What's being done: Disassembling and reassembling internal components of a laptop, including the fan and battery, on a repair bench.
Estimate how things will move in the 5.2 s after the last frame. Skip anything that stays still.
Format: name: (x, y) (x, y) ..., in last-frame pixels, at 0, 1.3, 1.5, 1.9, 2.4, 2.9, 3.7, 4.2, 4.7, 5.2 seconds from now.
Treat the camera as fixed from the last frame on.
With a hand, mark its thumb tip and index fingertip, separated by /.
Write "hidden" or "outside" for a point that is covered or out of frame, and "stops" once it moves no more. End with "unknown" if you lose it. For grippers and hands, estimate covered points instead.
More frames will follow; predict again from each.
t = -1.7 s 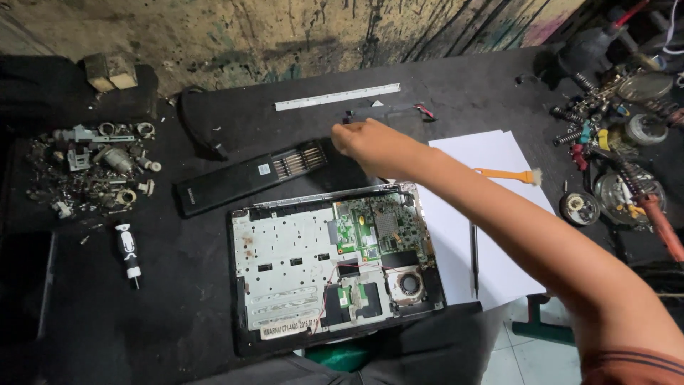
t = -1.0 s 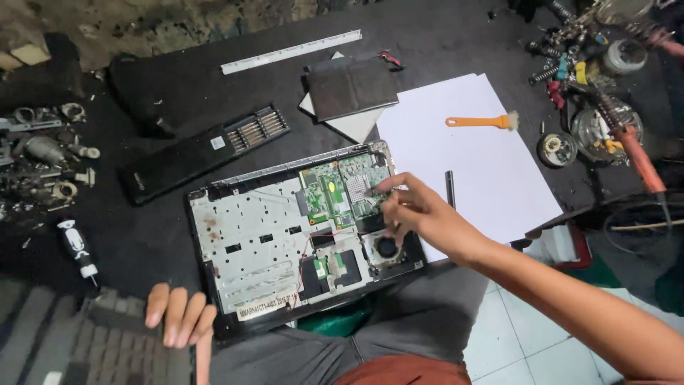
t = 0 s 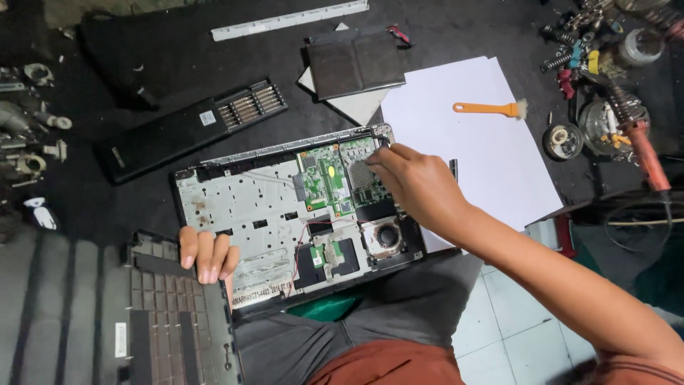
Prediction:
black laptop bottom cover: (112, 315) (122, 318) (122, 318) (122, 318) (122, 314) (127, 309) (123, 303) (106, 296) stops
thin black laptop wire: (282, 181) (288, 199) (287, 199) (287, 198) (286, 198) (286, 197) (285, 195) (285, 190) stops
left hand: (167, 247)/(186, 267) (172, 248)/(192, 270) (168, 248)/(190, 270) (170, 248)/(190, 270) (171, 247)/(189, 271) (170, 246)/(188, 270) (169, 246)/(191, 269) (156, 238)/(182, 256) (162, 241)/(186, 258) (171, 252)/(192, 269)
right hand: (381, 165)/(373, 162) (365, 209)/(359, 206) (365, 210)/(360, 206) (365, 210)/(360, 206) (363, 208)/(360, 204) (362, 209)/(360, 204) (367, 215)/(376, 204) (362, 163)/(359, 159) (362, 163)/(361, 155) (364, 169)/(359, 164)

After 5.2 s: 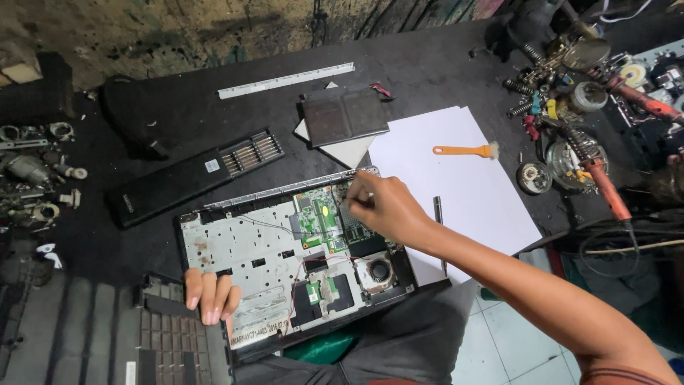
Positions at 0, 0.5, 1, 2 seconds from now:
black laptop bottom cover: (112, 337) (117, 333) (124, 329) (123, 358)
thin black laptop wire: (282, 228) (284, 221) (285, 214) (287, 215)
right hand: (354, 207)/(350, 203) (355, 201)/(350, 203) (363, 202)/(361, 195) (371, 216)/(368, 200)

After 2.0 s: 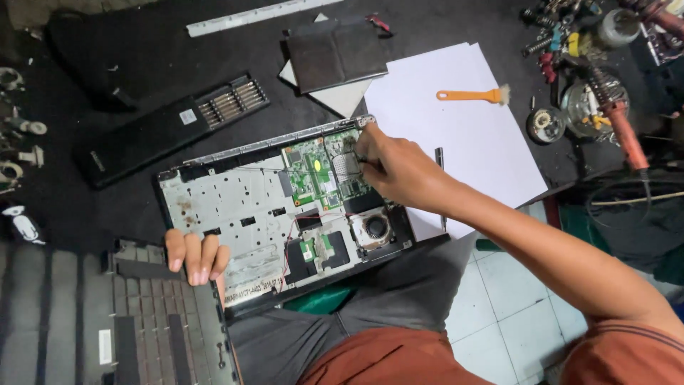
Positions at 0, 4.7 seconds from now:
black laptop bottom cover: (112, 319) (300, 250)
right hand: (367, 170)/(364, 152) (421, 263)/(415, 245)

